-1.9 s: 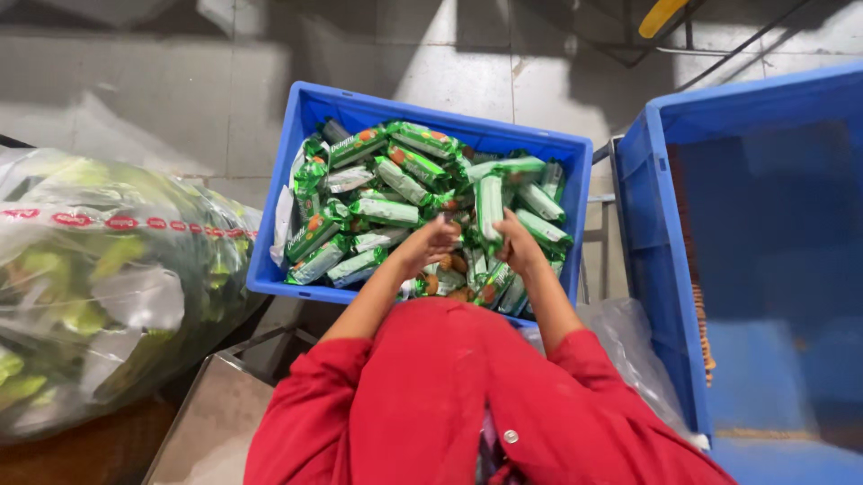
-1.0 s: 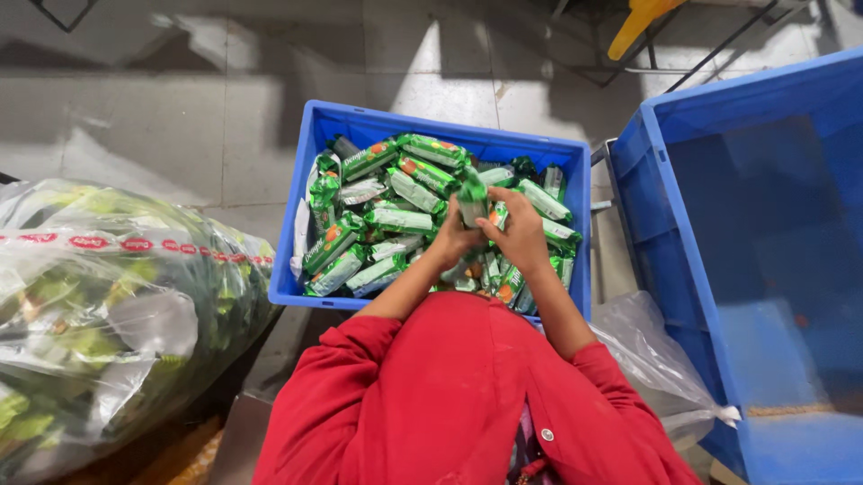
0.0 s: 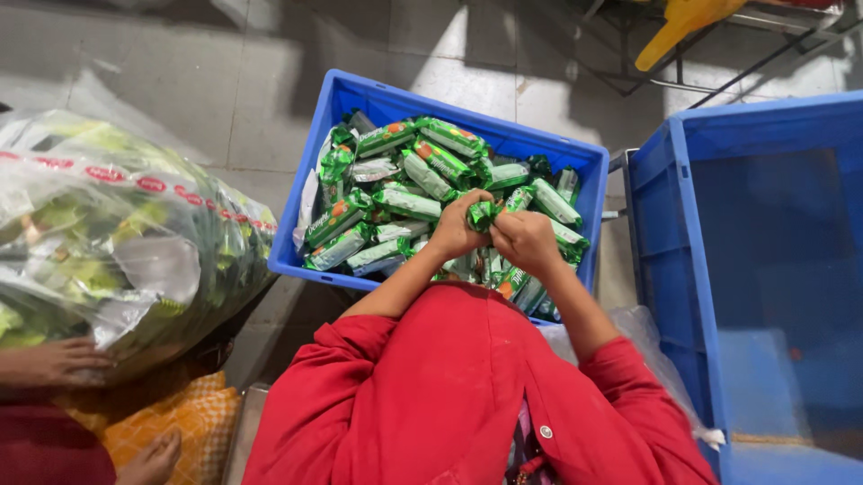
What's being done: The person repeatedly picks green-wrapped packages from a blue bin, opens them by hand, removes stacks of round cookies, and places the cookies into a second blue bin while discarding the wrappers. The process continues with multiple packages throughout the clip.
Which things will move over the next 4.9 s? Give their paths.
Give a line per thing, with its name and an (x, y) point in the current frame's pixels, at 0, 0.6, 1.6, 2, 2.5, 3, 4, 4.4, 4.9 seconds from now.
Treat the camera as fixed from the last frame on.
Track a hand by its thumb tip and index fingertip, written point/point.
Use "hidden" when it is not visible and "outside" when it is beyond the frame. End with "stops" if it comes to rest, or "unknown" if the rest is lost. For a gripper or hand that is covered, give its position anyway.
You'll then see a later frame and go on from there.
green cookie package: (480, 218) (482, 218) (509, 194) (545, 133) (505, 226) (490, 230) (469, 225) (471, 229) (469, 246)
green cookie package: (481, 213) (490, 202) (514, 163) (500, 115) (491, 168) (478, 173) (471, 176) stops
left hand: (494, 236)/(491, 204) (482, 215)/(490, 187) (518, 172)/(514, 168) (549, 144)/(553, 116) (513, 229)/(510, 219) (508, 244)/(507, 236) (463, 229)/(461, 233) (468, 227)/(465, 226) (459, 226)/(466, 233)
right hand: (492, 231)/(505, 234) (500, 218)/(504, 215) (510, 222)/(510, 214) (528, 196)/(533, 181) (510, 242)/(525, 222) (504, 243)/(504, 231) (484, 227)/(490, 227) (480, 221)/(480, 226) (473, 216)/(481, 221)

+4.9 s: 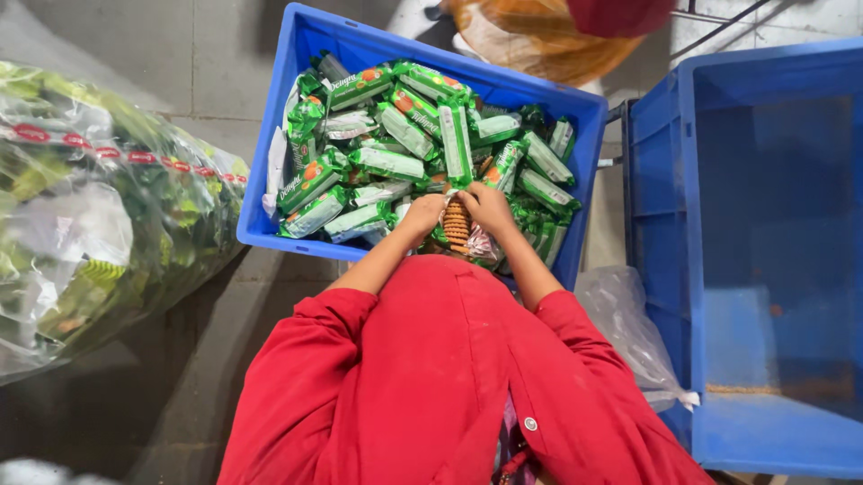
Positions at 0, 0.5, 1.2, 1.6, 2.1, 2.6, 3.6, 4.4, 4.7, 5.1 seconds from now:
green cookie package: (456, 222) (449, 220) (451, 218) (449, 221) (447, 222) (450, 224) (447, 215) (449, 251) (441, 247) (443, 245)
stack of round cookies: (456, 224) (451, 209) (455, 207) (453, 209) (449, 212) (450, 211) (456, 210) (824, 289) (791, 354) (722, 413)
left hand: (445, 200)/(452, 207) (428, 190)/(454, 185) (432, 190)/(449, 193) (430, 190)/(453, 192) (426, 192)/(450, 195) (425, 193)/(449, 196) (438, 193)/(459, 195) (433, 242)/(430, 242) (427, 245)/(422, 232) (422, 240)/(419, 225)
right hand: (461, 192)/(468, 196) (486, 186)/(478, 189) (457, 231)/(477, 188) (471, 212)/(456, 194) (470, 215)/(459, 194) (495, 190)/(514, 163) (445, 239)/(471, 185) (760, 317)/outside (756, 372)/(820, 327) (729, 436)/(706, 377)

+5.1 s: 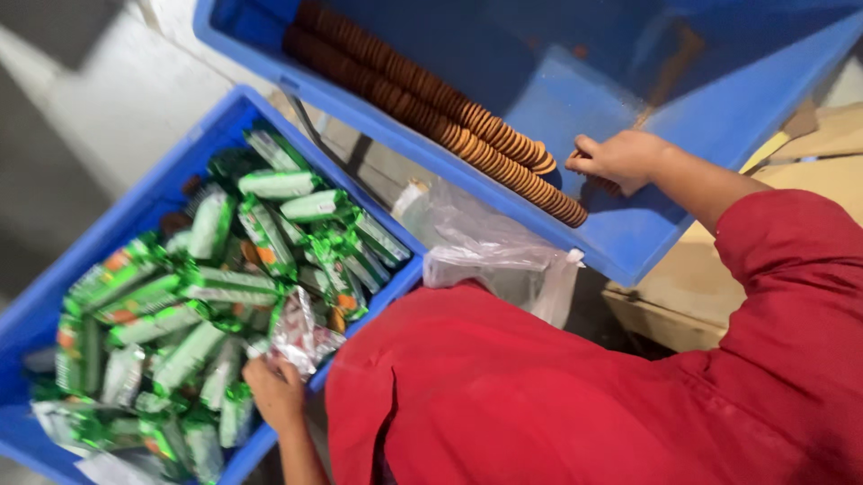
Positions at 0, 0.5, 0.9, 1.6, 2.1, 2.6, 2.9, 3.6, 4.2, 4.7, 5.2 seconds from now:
green cookie package: (299, 333) (301, 334) (298, 334) (300, 338) (316, 325) (322, 342) (309, 355) (326, 342) (331, 334) (319, 345) (309, 350)
green cookie package: (232, 287) (232, 287) (232, 287) (232, 287) (232, 287) (247, 299) (248, 292) (292, 306) (290, 297) (298, 297) (283, 301)
stack of round cookies: (607, 178) (590, 186) (567, 178) (570, 189) hidden hidden hidden hidden hidden hidden (558, 164)
left hand: (279, 358)/(262, 352) (280, 360)/(265, 356) (278, 359)/(262, 355) (276, 360)/(263, 358) (307, 329)/(272, 333) (302, 323)/(305, 317) (293, 324)/(283, 318) (299, 320)/(305, 300) (305, 321)/(313, 303) (288, 326)/(298, 299) (274, 292)/(303, 280)
right hand: (630, 189)/(569, 164) (619, 198)/(554, 183) (588, 170)/(545, 181) (579, 183)/(550, 147) (560, 130)/(555, 114) (296, 320)/(289, 304) (291, 318)/(294, 314) (315, 315)/(307, 302) (317, 318)/(291, 306) (327, 330)/(306, 311) (309, 313)/(297, 307)

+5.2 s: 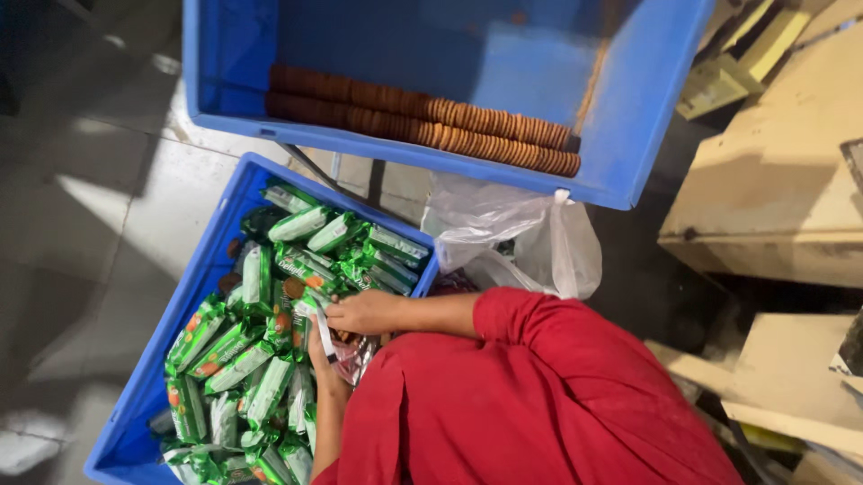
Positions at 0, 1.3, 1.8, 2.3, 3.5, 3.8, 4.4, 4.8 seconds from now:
green cookie package: (353, 361) (365, 350) (366, 347) (366, 345) (369, 343) (369, 343) (364, 319) (349, 337)
green cookie package: (321, 321) (328, 334) (331, 332) (330, 332) (333, 332) (330, 332) (300, 340) (290, 336)
short stack of round cookies: (344, 333) (587, 146) (587, 144) (587, 141) (588, 148) (577, 145) hidden hidden
left hand: (312, 315)/(335, 299) (327, 337)/(313, 337) (330, 335)/(316, 336) (331, 335)/(317, 337) (334, 330)/(321, 331) (331, 327)/(319, 331) (299, 324)/(306, 310) (280, 313)/(260, 319)
right hand: (342, 325)/(331, 322) (597, 143)/(569, 139) (593, 143)/(574, 128) (596, 155)/(585, 133) (602, 156)/(592, 142) (597, 161)/(590, 141) (312, 327)/(292, 308) (302, 327)/(302, 318)

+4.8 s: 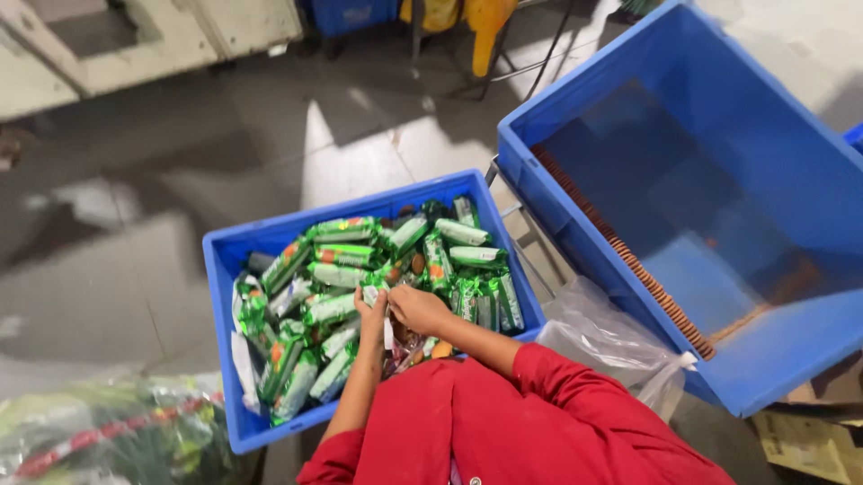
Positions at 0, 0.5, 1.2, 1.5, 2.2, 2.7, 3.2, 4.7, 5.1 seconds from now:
green cookie package: (380, 307) (416, 316) (416, 319) (414, 310) (391, 294) (383, 303) (406, 326) (374, 317) (380, 318)
stack of round cookies: hidden (409, 317) (414, 309) (401, 303) (389, 312) (398, 318) (594, 114) hidden hidden
left hand: (382, 288)/(358, 282) (397, 291)/(386, 283) (415, 309)/(413, 280) (388, 318)/(391, 286) (374, 295)/(373, 273) (360, 299)/(356, 290) (386, 315)/(378, 307) (365, 308)/(363, 301) (396, 343)/(398, 332)
right hand: (392, 310)/(396, 304) (418, 280)/(424, 282) (422, 280)/(425, 290) (440, 275)/(429, 280) (395, 323)/(381, 291) (404, 340)/(393, 291) (581, 135)/(602, 92) (540, 158)/(530, 149) (409, 325)/(396, 306)

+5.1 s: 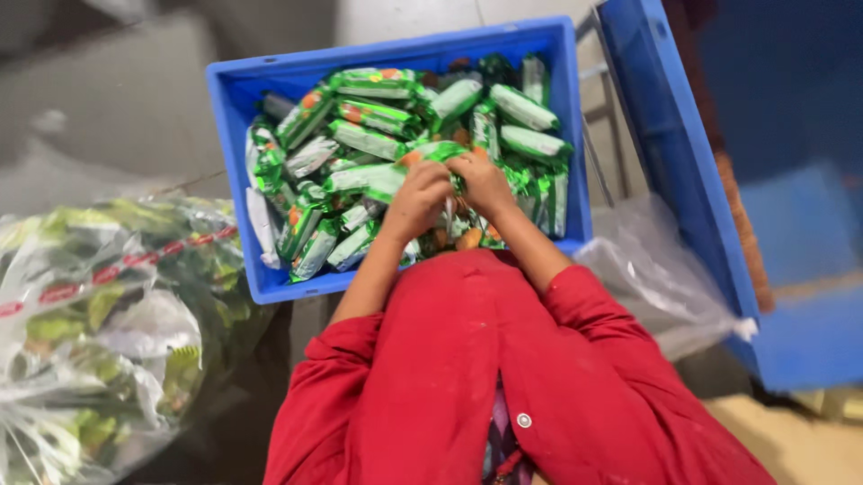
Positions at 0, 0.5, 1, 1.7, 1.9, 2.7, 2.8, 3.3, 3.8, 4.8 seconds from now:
green cookie package: hidden (617, 205) (568, 325) (568, 307) hidden hidden hidden hidden hidden hidden
green cookie package: (431, 168) (685, 299) (598, 318) (568, 337) (528, 372) hidden hidden hidden hidden hidden
green cookie package: hidden (445, 169) (445, 169) (445, 169) (445, 169) (445, 169) (445, 169) (451, 164) (423, 181) (430, 201)
left hand: (445, 200)/(450, 188) (428, 245)/(439, 223) (426, 234)/(432, 224) (419, 233)/(427, 225) (420, 233)/(426, 224) (448, 231)/(447, 211) (448, 233)/(445, 211) (448, 191)/(454, 158) (417, 211)/(432, 157) (444, 222)/(434, 186)
right hand: (463, 182)/(452, 157) (673, 306)/(662, 305) (622, 334)/(631, 329) (582, 321)/(581, 320) (563, 328)/(562, 327) (568, 247)/(571, 249) (561, 228)/(560, 219) (511, 197)/(505, 183) (436, 212)/(442, 170) (439, 221)/(439, 206)

